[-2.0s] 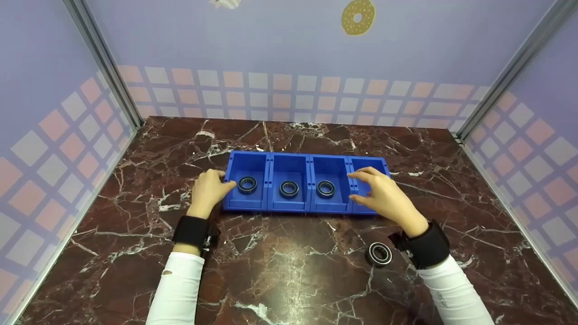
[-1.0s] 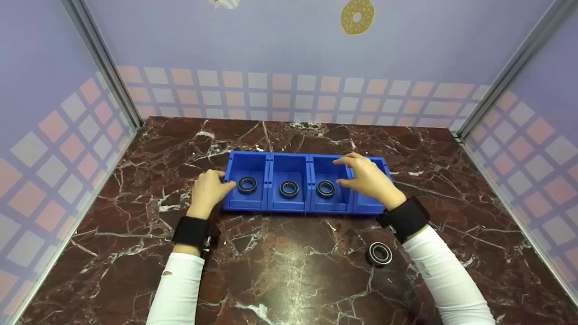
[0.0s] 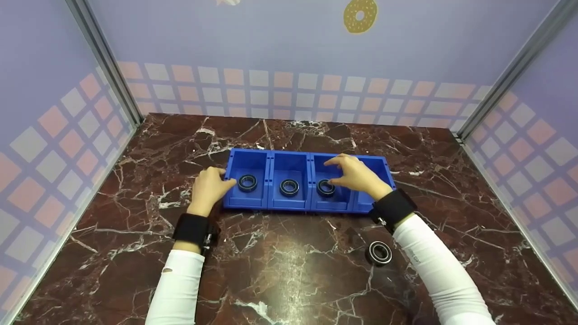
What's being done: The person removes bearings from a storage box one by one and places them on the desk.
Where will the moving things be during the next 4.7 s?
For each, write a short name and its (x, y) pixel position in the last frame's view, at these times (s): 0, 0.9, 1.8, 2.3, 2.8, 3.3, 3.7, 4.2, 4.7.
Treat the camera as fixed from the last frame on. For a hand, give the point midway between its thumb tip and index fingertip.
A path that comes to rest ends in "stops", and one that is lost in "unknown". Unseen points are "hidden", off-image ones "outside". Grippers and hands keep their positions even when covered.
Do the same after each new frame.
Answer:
right hand: (323, 170) (318, 174) (318, 177) (320, 185) stops

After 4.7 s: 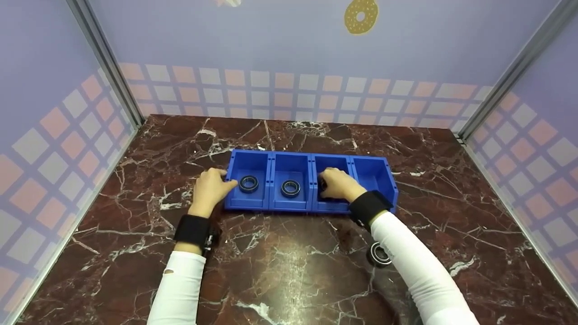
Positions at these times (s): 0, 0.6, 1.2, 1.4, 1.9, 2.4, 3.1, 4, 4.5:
black and silver ball bearing: (324, 185) (325, 182) (327, 179) (327, 177) (329, 175) (330, 173) (332, 174) (334, 180) (335, 186)
right hand: (321, 187) (320, 183) (320, 181) (319, 178) (319, 175) (320, 175) (322, 175) (324, 181) (325, 187)

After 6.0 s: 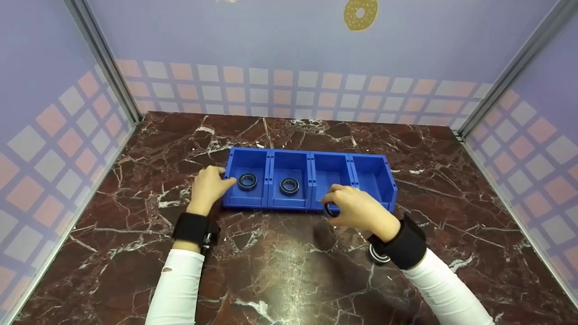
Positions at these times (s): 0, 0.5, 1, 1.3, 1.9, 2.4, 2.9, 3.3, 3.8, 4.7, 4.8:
black and silver ball bearing: (332, 209) (332, 216) (332, 225) (333, 229) (333, 239) (332, 245) (331, 250) stops
right hand: (322, 210) (326, 217) (325, 225) (325, 229) (327, 241) (325, 245) (325, 250) (327, 252) (327, 253) (323, 251) (323, 251)

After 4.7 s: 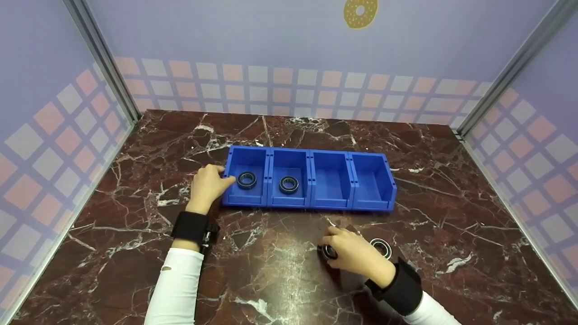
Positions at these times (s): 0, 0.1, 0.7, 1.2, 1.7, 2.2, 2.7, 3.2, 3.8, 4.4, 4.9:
right hand: (322, 249) (322, 249) (321, 250) (322, 249) (326, 242) (341, 225) (355, 212) (372, 202) (387, 194) (392, 188) (388, 187)

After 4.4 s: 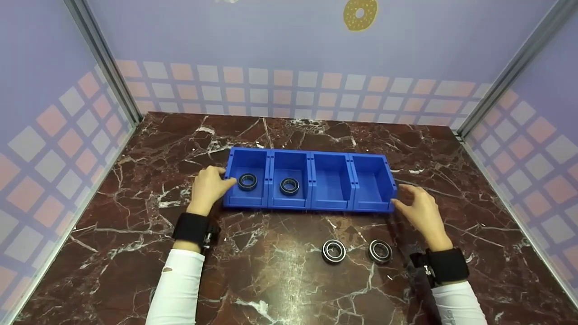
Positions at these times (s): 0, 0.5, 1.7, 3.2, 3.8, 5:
right hand: (392, 189) (388, 188) (380, 186) stops

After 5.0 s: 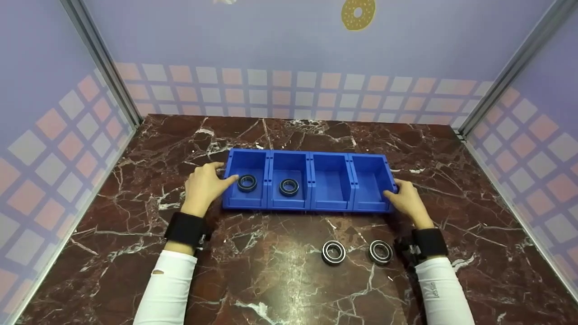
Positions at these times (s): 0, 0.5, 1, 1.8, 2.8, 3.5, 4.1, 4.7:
left hand: (228, 166) (229, 159) (238, 156) (261, 156) (291, 167) (296, 173) (295, 176) (294, 181)

